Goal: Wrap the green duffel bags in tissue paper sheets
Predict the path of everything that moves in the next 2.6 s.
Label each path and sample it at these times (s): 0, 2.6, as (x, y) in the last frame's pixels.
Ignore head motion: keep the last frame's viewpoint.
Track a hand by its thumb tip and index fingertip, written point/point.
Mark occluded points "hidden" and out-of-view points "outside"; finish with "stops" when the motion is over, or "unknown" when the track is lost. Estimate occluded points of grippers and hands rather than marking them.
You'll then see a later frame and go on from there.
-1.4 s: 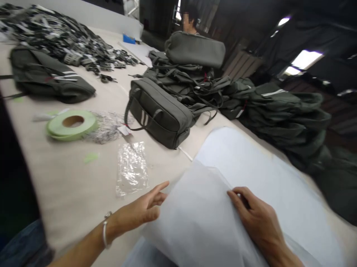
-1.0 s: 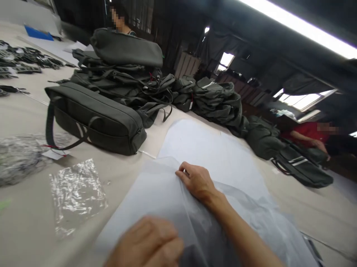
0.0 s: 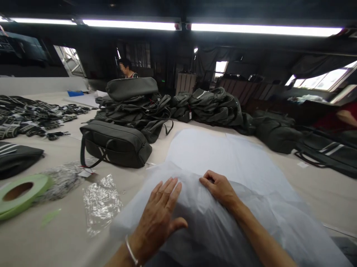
white tissue paper sheet: (209, 219) (206, 207)
left hand: (190, 224)/(184, 187) (211, 205)/(205, 198)
right hand: (201, 179)/(204, 183) (260, 200)/(260, 199)

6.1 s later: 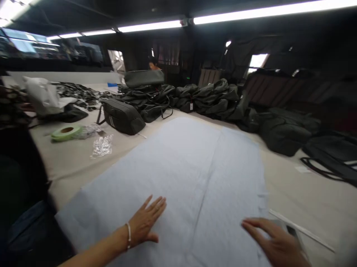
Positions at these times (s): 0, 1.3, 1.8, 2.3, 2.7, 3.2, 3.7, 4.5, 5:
white tissue paper sheet: (178, 197) (139, 238) (153, 236) (188, 168) (188, 168) (194, 161) (182, 153) (188, 155) (189, 161)
left hand: (162, 245)/(170, 207) (143, 212)/(139, 215) (131, 210)/(127, 210) (170, 180)/(175, 176) (194, 169)/(198, 160) unknown

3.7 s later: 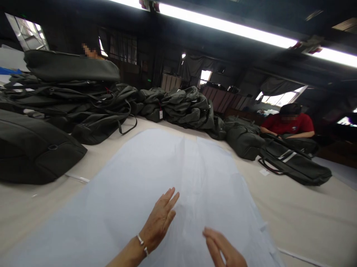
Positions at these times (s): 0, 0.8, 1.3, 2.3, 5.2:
white tissue paper sheet: (167, 208) (172, 196) (171, 197) (166, 203) (166, 203)
left hand: (173, 211)/(178, 194) (168, 196)/(170, 183) (187, 199)/(190, 185) (164, 256)/(175, 217) (188, 204)/(188, 187)
right hand: (207, 239)/(203, 226) (186, 208)/(187, 195) (195, 206)/(194, 193) (190, 234)/(192, 220) unknown

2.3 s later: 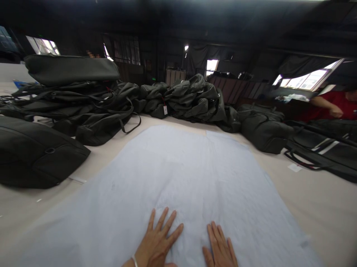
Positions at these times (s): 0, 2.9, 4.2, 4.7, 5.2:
white tissue paper sheet: (176, 200) (176, 200) (176, 200) (173, 211) (176, 214)
left hand: outside/(185, 225) (200, 208)/(199, 188) (200, 215)/(198, 193) stops

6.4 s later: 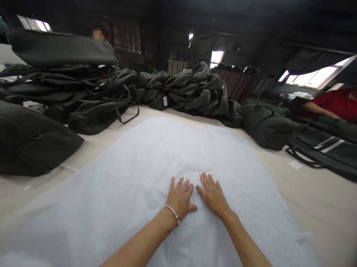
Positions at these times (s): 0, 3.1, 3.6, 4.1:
white tissue paper sheet: (173, 197) (154, 250) stops
left hand: (199, 208)/(195, 185) outside outside outside

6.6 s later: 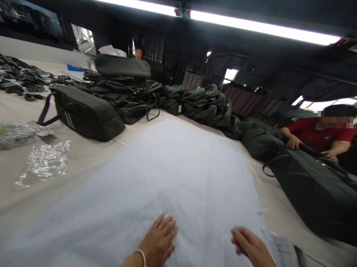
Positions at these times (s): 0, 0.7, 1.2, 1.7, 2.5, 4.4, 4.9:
white tissue paper sheet: (165, 197) (165, 197) (165, 197) (165, 197) (145, 225) (167, 237) (167, 237)
left hand: (170, 246)/(180, 230) (174, 237)/(177, 230) (180, 233)/(183, 216) (180, 202)/(185, 192) outside outside outside
right hand: (228, 219)/(227, 225) (193, 178)/(200, 176) (184, 182)/(189, 173) (198, 214)/(202, 194) outside outside unknown

